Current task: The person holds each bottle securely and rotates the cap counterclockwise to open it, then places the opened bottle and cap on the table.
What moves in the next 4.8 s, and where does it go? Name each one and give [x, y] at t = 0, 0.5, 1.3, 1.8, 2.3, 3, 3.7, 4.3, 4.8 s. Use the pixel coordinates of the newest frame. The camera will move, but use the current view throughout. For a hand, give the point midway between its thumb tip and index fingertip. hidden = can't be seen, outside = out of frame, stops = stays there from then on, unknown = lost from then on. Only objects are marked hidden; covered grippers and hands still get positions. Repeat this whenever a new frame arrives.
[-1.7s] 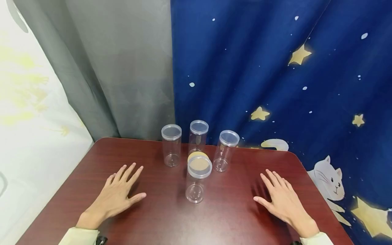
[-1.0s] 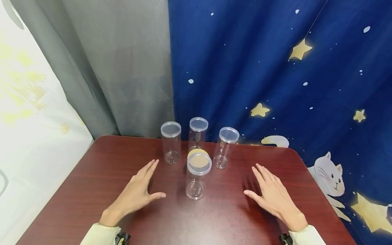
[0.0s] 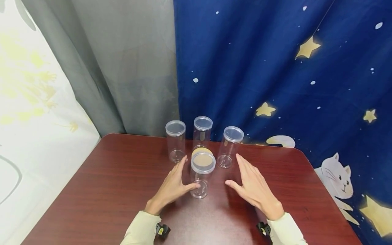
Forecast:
left hand: [189, 171] [196, 173] [202, 173] [201, 171] [201, 172] [200, 172] [200, 172] [197, 170] [195, 168]
right hand: [228, 168] [216, 164] [208, 166] [204, 165] [201, 164] stops

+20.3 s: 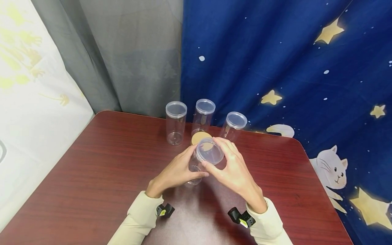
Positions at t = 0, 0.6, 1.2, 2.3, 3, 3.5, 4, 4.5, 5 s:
tall clear plastic jar: [200, 164] [199, 164] [198, 162] [178, 158] [163, 152] [153, 150] [144, 146] [140, 144] [138, 145]
clear plastic screw lid: [211, 150] [212, 149] [218, 148] [233, 149] [244, 151] [247, 153] [252, 155] [251, 160] [249, 164]
left hand: [202, 160] [202, 161] [199, 158] [178, 153] [161, 147] [150, 144] [141, 140] [135, 138] [134, 138]
right hand: [204, 152] [205, 150] [212, 148] [228, 147] [238, 150] [244, 153] [248, 156] [249, 160] [247, 163]

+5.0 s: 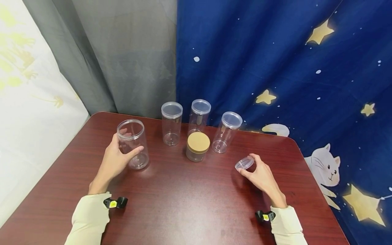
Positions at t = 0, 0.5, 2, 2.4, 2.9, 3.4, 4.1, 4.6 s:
left hand: [130, 139] [129, 140] [121, 136] [121, 131] [149, 132] [162, 129] [164, 123] [166, 120]
right hand: [242, 162] [243, 165] [245, 171] stops

